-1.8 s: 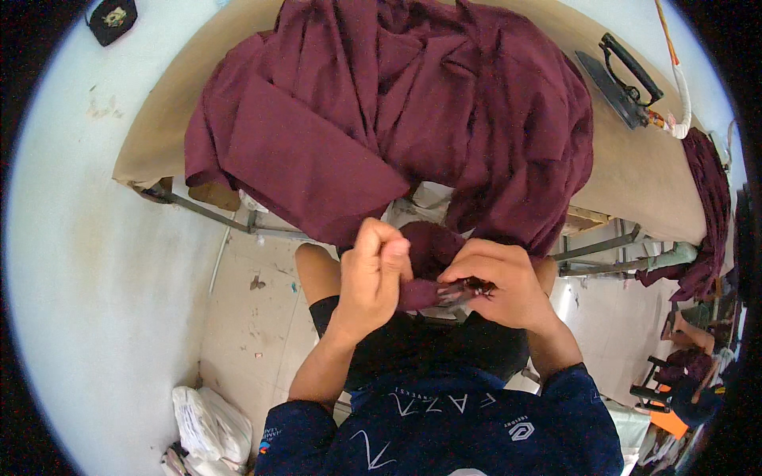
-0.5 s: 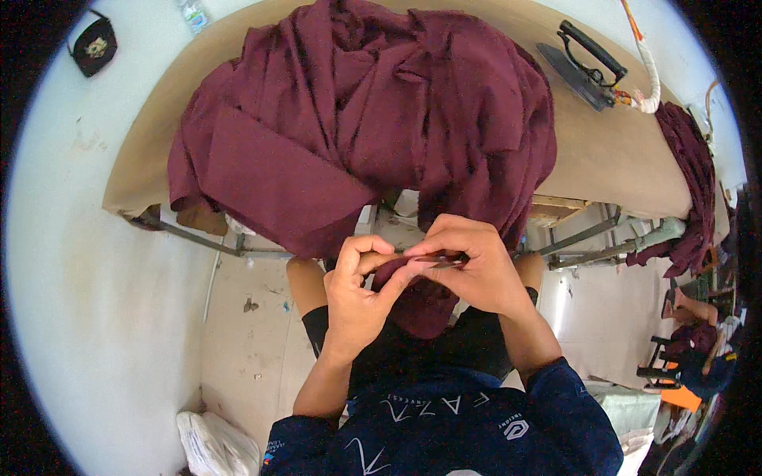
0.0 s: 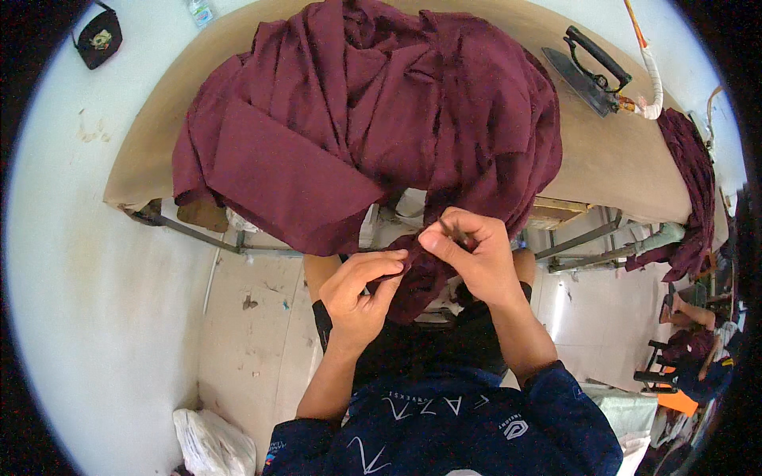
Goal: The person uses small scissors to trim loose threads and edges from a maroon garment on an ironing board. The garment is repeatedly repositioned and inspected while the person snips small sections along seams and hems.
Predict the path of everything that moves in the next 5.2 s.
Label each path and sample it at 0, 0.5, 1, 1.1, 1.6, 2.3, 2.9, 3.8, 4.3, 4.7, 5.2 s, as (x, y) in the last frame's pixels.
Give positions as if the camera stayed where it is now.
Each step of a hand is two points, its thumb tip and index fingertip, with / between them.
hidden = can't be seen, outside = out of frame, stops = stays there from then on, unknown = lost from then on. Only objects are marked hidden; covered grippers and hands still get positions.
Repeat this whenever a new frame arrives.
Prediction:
small thread scissors: (456, 234) (459, 256) (454, 259) (456, 258) (452, 261) (449, 241) (464, 292) (434, 279) (436, 277) (469, 267) (475, 246)
left hand: (401, 268)/(395, 263) (407, 264)/(399, 260) (403, 264)/(400, 266) (401, 264)/(398, 265) (405, 266)/(400, 261) (404, 260)/(409, 257) (404, 252)/(404, 248) (410, 264)/(406, 257) (406, 262)/(401, 256) (361, 235)/(350, 224) (422, 269)/(418, 258)
right hand: (426, 240)/(428, 241) (454, 266)/(453, 243) (443, 267)/(444, 248) (444, 264)/(447, 247) (434, 262)/(435, 243) (422, 250)/(426, 251) (433, 285)/(430, 270) (433, 280)/(425, 270) (432, 282)/(429, 273) (437, 278)/(436, 269) (448, 260)/(445, 254)

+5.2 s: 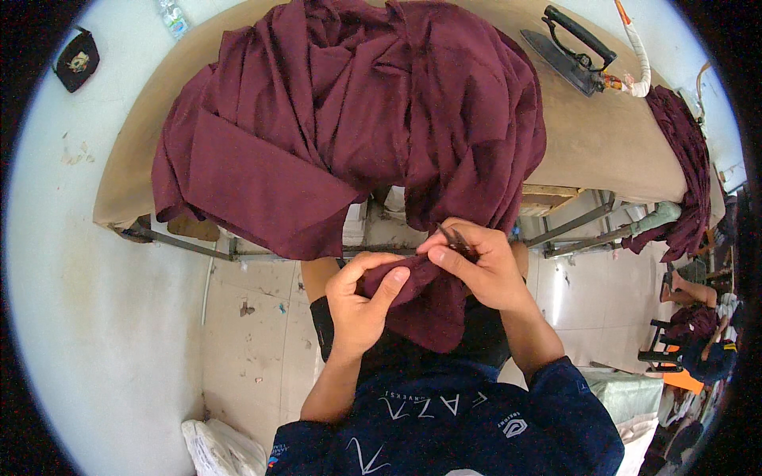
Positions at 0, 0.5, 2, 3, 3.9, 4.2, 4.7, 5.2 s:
small thread scissors: (457, 242) (458, 272) (441, 278) (427, 267) (433, 266) (459, 258) (468, 225) (495, 230)
left hand: (403, 269)/(398, 258) (397, 269)/(396, 269) (391, 261)/(386, 245) (398, 269)/(387, 256) (406, 275)/(388, 261) (384, 260)/(374, 248) (392, 268)/(372, 224) (341, 240)/(357, 218)
right hand: (430, 258)/(427, 252) (426, 275)/(430, 254) (440, 290)/(440, 256) (429, 278)/(433, 254) (434, 276)/(438, 255) (431, 274)/(438, 231) (435, 227)/(434, 233) (441, 248)/(477, 204)

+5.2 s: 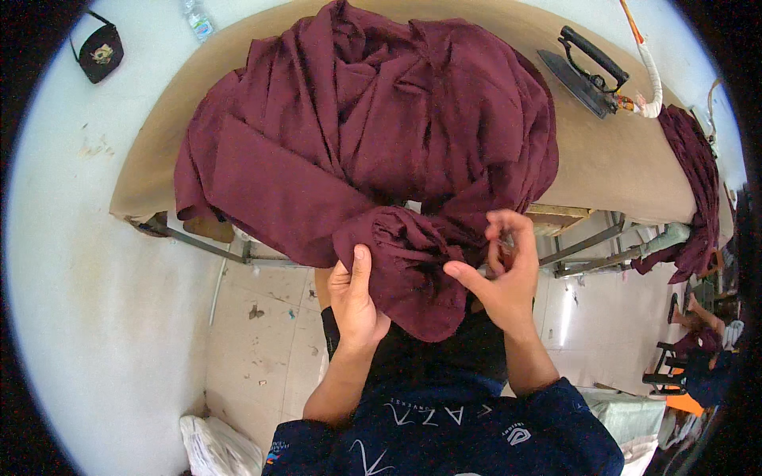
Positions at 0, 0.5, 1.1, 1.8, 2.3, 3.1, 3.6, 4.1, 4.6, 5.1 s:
small thread scissors: (505, 248) (501, 257) (489, 239) (502, 247) (481, 262) (475, 286) (445, 278) (490, 266) (504, 220) (515, 215)
left hand: (357, 250)/(374, 230) (338, 244)/(358, 220) (355, 268)/(321, 258) (439, 287)/(436, 254) (428, 264)/(429, 258) (417, 252)/(415, 248) (420, 256)/(420, 251) (347, 254)/(352, 252) (303, 295)/(303, 296) (410, 274)/(365, 245)
right hand: (452, 263)/(489, 222) (468, 272)/(476, 253) (479, 251)/(457, 232) (472, 268)/(465, 241) (449, 278)/(453, 274) (462, 295)/(469, 259) (456, 289)/(458, 268) (455, 269)/(458, 258) (480, 235)/(475, 223) (496, 220)/(489, 212)

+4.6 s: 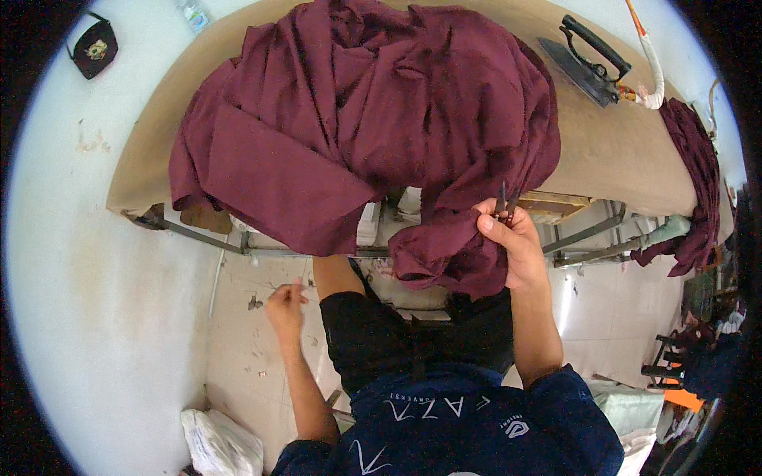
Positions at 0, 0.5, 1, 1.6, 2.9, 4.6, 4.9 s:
small thread scissors: (505, 206) (517, 201) (522, 196) (524, 206) (489, 280) (480, 274) (478, 258)
left hand: (301, 284)/(302, 285) (410, 261)/(364, 231) (391, 252)/(390, 251) (406, 246)/(430, 229) (401, 260)/(356, 277) (350, 264)/(345, 250) (370, 271)/(354, 244)
right hand: (481, 220)/(476, 209) (497, 205)/(490, 197) (503, 195)/(496, 192) (508, 221)/(502, 209) (458, 274)/(474, 247) (449, 291)/(454, 256) (456, 271)/(455, 246)

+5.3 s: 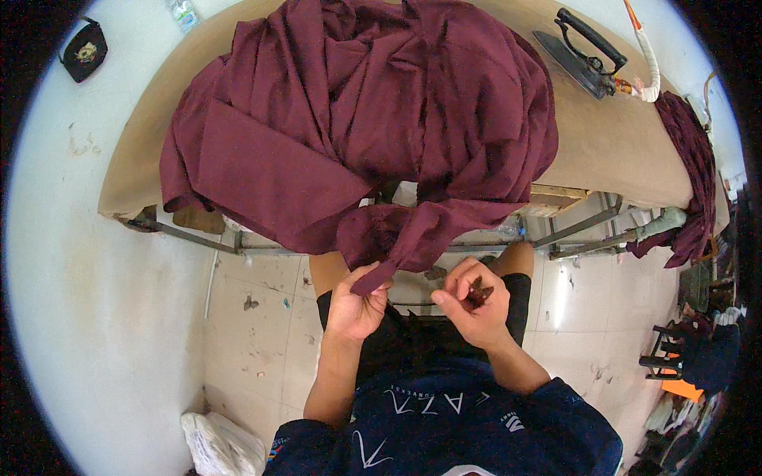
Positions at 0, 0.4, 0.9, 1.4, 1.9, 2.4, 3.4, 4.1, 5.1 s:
maroon long-sleeved shirt: (369, 126) (370, 125) (370, 125) (375, 127) (375, 125) (377, 124) (382, 122) stops
small thread scissors: (477, 293) (477, 262) (498, 259) (478, 296) (509, 293) (529, 281) (495, 248) (485, 265) (490, 289)
left hand: (365, 263)/(375, 258) (398, 272)/(393, 248) (353, 244)/(352, 234) (366, 247)/(362, 240) (386, 248)/(374, 247) (429, 268)/(428, 254) (433, 285)/(442, 278) (428, 291)/(436, 278) (436, 283)/(435, 278)
right hand: (430, 298)/(457, 293) (431, 268)/(448, 260) (460, 267)/(472, 258) (448, 301)/(456, 296) (472, 291)/(481, 286) (485, 277)/(489, 265) (454, 268)/(454, 255) (442, 287)/(450, 259) (446, 279)/(469, 265)

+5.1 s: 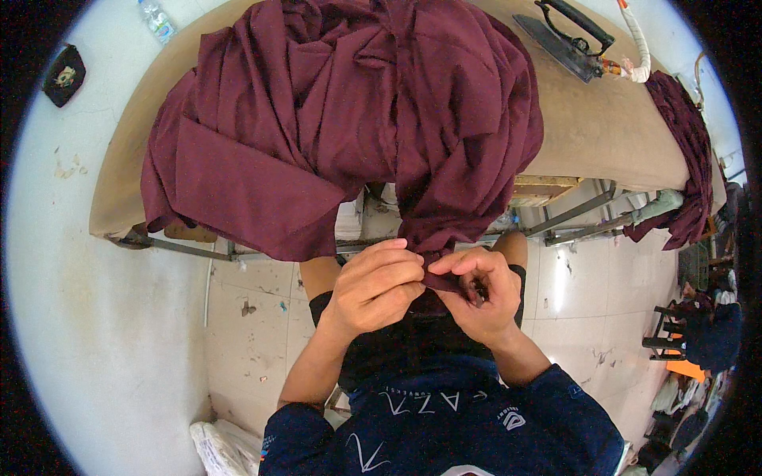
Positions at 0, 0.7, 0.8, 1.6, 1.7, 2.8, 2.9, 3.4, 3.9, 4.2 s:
small thread scissors: (476, 292) (474, 294) (476, 296) (463, 325) (462, 326) (486, 305) (484, 303) (474, 293) (482, 303) (473, 316)
left hand: (420, 287)/(418, 283) (429, 281)/(426, 276) (426, 280)/(427, 274) (421, 282)/(422, 279) (424, 283)/(423, 282) (437, 283)/(441, 269) (440, 280)/(441, 269) (432, 273)/(428, 256) (399, 273)/(395, 271) (411, 279)/(389, 262)
right hand: (430, 283)/(452, 269) (439, 284)/(444, 271) (440, 285)/(445, 274) (443, 298)/(443, 289) (444, 303)/(441, 292) (445, 283)/(455, 274) (446, 280)/(453, 267) (446, 276)/(445, 253) (468, 286)/(470, 284) (453, 304)/(456, 303)

